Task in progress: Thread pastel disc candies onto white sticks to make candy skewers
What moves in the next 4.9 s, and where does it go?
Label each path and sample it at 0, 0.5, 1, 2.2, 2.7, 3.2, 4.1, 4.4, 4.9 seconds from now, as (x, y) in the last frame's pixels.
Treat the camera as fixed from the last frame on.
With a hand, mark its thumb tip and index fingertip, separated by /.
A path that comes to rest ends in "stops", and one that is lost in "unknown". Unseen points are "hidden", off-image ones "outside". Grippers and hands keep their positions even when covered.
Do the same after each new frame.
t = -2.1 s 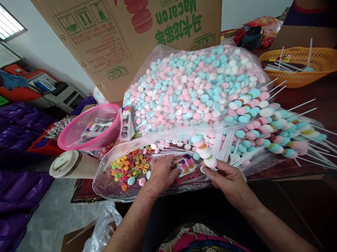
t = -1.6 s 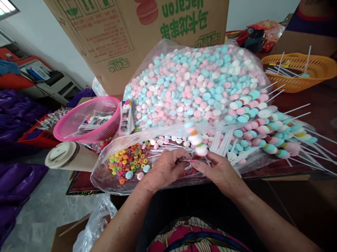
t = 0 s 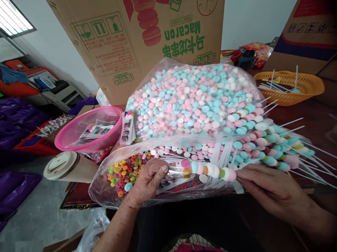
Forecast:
pastel candy skewer: (212, 171) (205, 174) (200, 180) (192, 182) (190, 195) (191, 183) (188, 182) (189, 187) (189, 181)
clear printed candy wrapper: (174, 170) (187, 175) hidden (190, 183) (182, 200) (188, 183) (183, 183) (184, 187) (188, 181)
left hand: (166, 168)/(171, 175) (196, 191)/(191, 170) (218, 208)/(217, 166) (204, 203)/(198, 186) (193, 233)/(200, 217) (199, 201)/(192, 186) (184, 203)/(188, 189) (190, 211)/(195, 195) (190, 185)/(184, 178)
right hand: (243, 179)/(233, 177) (233, 177)/(225, 180) (211, 183)/(206, 184) (205, 178)/(203, 183) (216, 180)/(209, 181) (209, 185)/(204, 189) (213, 176)/(211, 183) (211, 185)/(204, 184) (208, 186)/(203, 190)

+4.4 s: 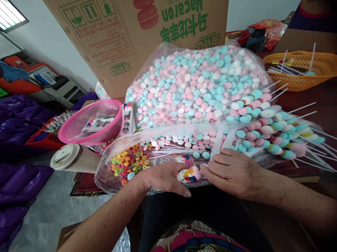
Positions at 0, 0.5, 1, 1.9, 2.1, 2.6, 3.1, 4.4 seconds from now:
clear printed candy wrapper: (183, 176) (188, 170) (183, 174) (184, 176) (184, 174) (187, 173) stops
left hand: (189, 197)/(194, 182) (191, 174)/(184, 167) (193, 180)/(176, 174) (193, 188)/(188, 178) (192, 180)/(175, 174) (202, 190)/(188, 167) (203, 202)/(200, 176) (187, 167)/(191, 175)
right hand: (210, 173)/(204, 172) (208, 174)/(203, 178) (212, 179)/(213, 184) (214, 178)/(211, 183) (217, 177)/(214, 183) (216, 173)/(216, 180) (209, 173)/(211, 180) (197, 161)/(194, 161)

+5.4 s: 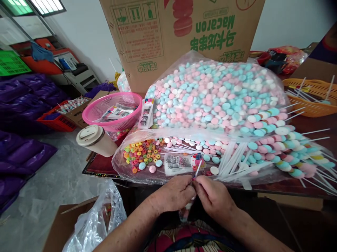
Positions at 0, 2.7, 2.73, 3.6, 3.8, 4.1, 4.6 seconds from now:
pastel candy skewer: (189, 201) (168, 183) (167, 190) (159, 193) (155, 192) (167, 181) (164, 179)
clear printed candy wrapper: (187, 205) (167, 185) (167, 193) (159, 196) (156, 195) (167, 184) (164, 182)
bunch of gold twist ties: hidden outside outside (162, 153) (160, 153) (168, 151) (168, 151)
left hand: (193, 188)/(193, 197) (169, 170)/(168, 170) (169, 172)/(168, 173) (161, 171)/(160, 178) (156, 171)/(155, 176) (166, 161)/(165, 164) (164, 158)/(163, 159)
right hand: (197, 184)/(198, 191) outside outside (179, 150)/(179, 153) (177, 148)/(177, 153) (187, 151)/(185, 156) (197, 152)/(194, 155)

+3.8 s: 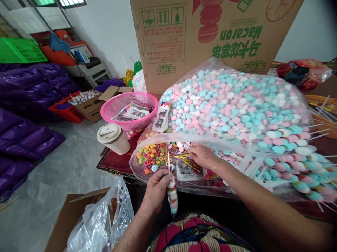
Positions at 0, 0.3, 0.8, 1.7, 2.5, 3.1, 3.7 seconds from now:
pastel candy skewer: (173, 196) (184, 187) (180, 185) (185, 187) (192, 198) (191, 199) (187, 161)
clear printed candy wrapper: (173, 199) (185, 190) (180, 188) (185, 190) (192, 201) (190, 201) (187, 159)
bunch of gold twist ties: (187, 161) (194, 169) stops
single gold twist tie: hidden hidden hidden hidden (193, 170) (201, 178) (189, 171)
left hand: (174, 175)/(171, 179) (184, 167)/(182, 169) (182, 163)/(180, 164) (188, 168)/(187, 168) (199, 177)/(198, 185) (203, 182)/(202, 181) (165, 135)/(186, 142)
right hand: (191, 153)/(190, 158) (202, 158)/(199, 162) (213, 160)/(209, 162) (217, 155)/(212, 159) (198, 176)/(197, 154) (201, 183)/(197, 189) (197, 169)/(201, 179)

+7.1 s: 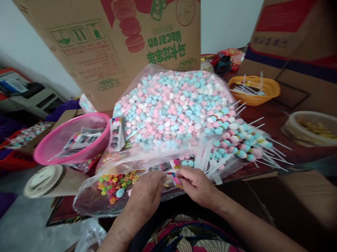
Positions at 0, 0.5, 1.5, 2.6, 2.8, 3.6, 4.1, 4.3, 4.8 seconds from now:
pastel candy skewer: hidden hidden hidden (201, 143) (222, 147) (204, 176) (201, 179) (199, 180) (191, 186)
clear printed candy wrapper: (171, 179) (184, 170) (186, 159) (190, 172) (178, 166) (186, 183) (188, 180) (191, 180) (184, 186)
left hand: (164, 179)/(166, 183) (191, 176)/(186, 175) (188, 163)/(191, 166) (183, 175)/(184, 178) (171, 174)/(177, 175) (194, 195)/(191, 173) (196, 193)/(194, 185) (203, 193)/(196, 183) (200, 194)/(197, 172)
right hand: (180, 175)/(175, 180) (199, 170)/(205, 180) (271, 150)/(265, 155) (206, 161)/(209, 171) (229, 167)/(224, 169) unknown

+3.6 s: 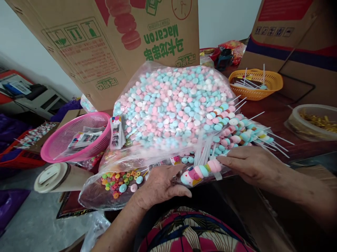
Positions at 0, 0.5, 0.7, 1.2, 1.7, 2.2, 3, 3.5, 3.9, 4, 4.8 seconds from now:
pastel candy skewer: (201, 172) (198, 175) (197, 176) (189, 182) (179, 189) (184, 182) (159, 199) (152, 210) (152, 228) (151, 231) (139, 218)
clear printed candy wrapper: (185, 179) (188, 177) (192, 177) (183, 184) (173, 193) (182, 183) (157, 202) (151, 214) (151, 229) (150, 232) (139, 222)
left hand: (190, 190)/(188, 169) (193, 188)/(191, 181) (200, 189)/(194, 179) (197, 190)/(195, 169) (178, 224)/(172, 207) (187, 198)/(181, 184) (158, 200)/(160, 208) (155, 203)/(158, 209) (162, 211)/(158, 220) (163, 214)/(159, 224) (141, 192)/(143, 195)

